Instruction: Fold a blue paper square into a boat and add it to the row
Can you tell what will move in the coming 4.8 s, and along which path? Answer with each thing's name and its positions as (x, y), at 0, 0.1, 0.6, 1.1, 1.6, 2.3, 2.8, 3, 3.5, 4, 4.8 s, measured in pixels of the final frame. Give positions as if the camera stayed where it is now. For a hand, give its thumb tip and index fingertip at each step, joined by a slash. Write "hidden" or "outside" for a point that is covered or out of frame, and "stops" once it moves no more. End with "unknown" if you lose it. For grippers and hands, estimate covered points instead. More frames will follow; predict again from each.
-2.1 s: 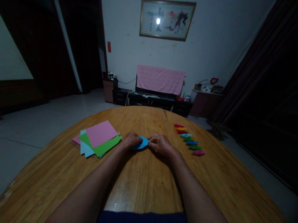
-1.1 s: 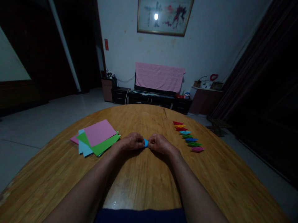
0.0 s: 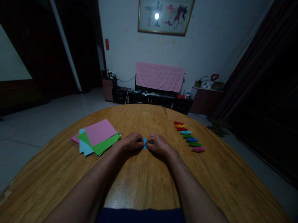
left hand: (142, 145)/(140, 148) (142, 144)/(141, 148) (139, 144)/(140, 146) (140, 143)/(140, 146) (141, 142)/(139, 145) (139, 142)/(138, 144) (135, 141)/(134, 143) (135, 141)/(133, 144) (135, 141)/(132, 144) (145, 152)/(141, 146) (149, 159)/(145, 148)

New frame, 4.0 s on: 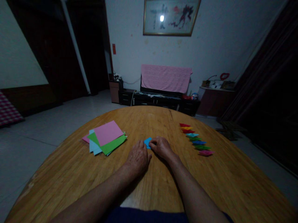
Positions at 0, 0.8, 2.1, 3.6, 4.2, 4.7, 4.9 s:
blue folded paper: (148, 142) (147, 143) (148, 138) (151, 139) stops
left hand: (150, 153)/(147, 147) (155, 161)/(150, 150) (158, 152)/(151, 142) (157, 152)/(153, 146) (157, 152)/(154, 146) (157, 152)/(155, 145) (157, 152)/(156, 144)
right hand: (151, 144)/(150, 146) (151, 144)/(150, 147) (153, 140)/(150, 138) (159, 141)/(160, 145) (160, 141)/(161, 145) stops

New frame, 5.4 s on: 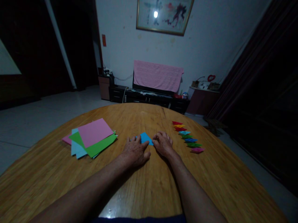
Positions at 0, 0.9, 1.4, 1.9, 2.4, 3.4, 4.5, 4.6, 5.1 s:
left hand: (150, 152)/(148, 144) (150, 152)/(145, 143) (149, 152)/(143, 144) (145, 151)/(139, 144) (144, 149)/(135, 145) (137, 142)/(135, 140) (137, 143)/(136, 141) (137, 143)/(135, 141) (138, 143)/(139, 141)
right hand: (154, 141)/(154, 140) (151, 140)/(149, 139) (149, 140)/(148, 139) (149, 141)/(143, 140) (149, 141)/(142, 140) (147, 140)/(150, 138) (146, 143)/(149, 139) stops

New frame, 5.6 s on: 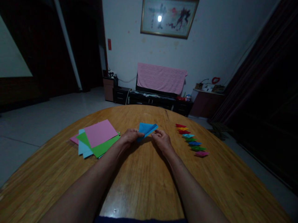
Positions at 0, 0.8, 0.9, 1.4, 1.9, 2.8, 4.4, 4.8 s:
blue folded paper: (146, 129) (151, 130) (151, 129) (149, 136) (149, 139) stops
left hand: (144, 135)/(141, 136) (149, 133)/(148, 132) (146, 130)/(145, 124) (146, 138)/(147, 137) (142, 142)/(143, 143) (146, 141)/(144, 143) stops
right hand: (151, 133)/(153, 131) (151, 132)/(149, 133) (152, 133)/(151, 133) (153, 137)/(150, 135) (153, 143)/(150, 142) (157, 143)/(155, 145) (166, 145)/(165, 147) (153, 142)/(153, 146)

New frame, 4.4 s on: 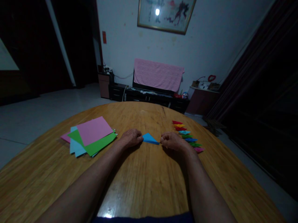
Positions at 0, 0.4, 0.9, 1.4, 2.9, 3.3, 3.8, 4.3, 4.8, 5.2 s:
left hand: (142, 138)/(140, 141) (142, 138)/(140, 141) (137, 137)/(134, 140) stops
right hand: (163, 142)/(162, 143) (150, 139)/(149, 143) stops

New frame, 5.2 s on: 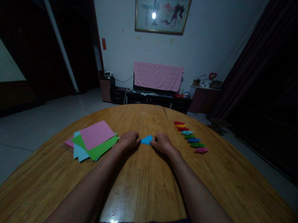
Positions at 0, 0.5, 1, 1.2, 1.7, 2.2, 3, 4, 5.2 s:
left hand: (139, 140)/(137, 142) (139, 140)/(137, 140) (139, 140)/(137, 141) (139, 140)/(137, 141) (139, 140)/(137, 140) (139, 139)/(141, 141) (143, 141)/(142, 143) (136, 139)/(138, 138) (147, 143)/(148, 142)
right hand: (152, 142)/(153, 145) (152, 143)/(146, 142) (152, 144)/(144, 143) (155, 144)/(147, 144) (150, 140)/(151, 143) (149, 141)/(152, 143) (149, 142)/(152, 143) (150, 141)/(152, 143) (159, 142)/(160, 147)

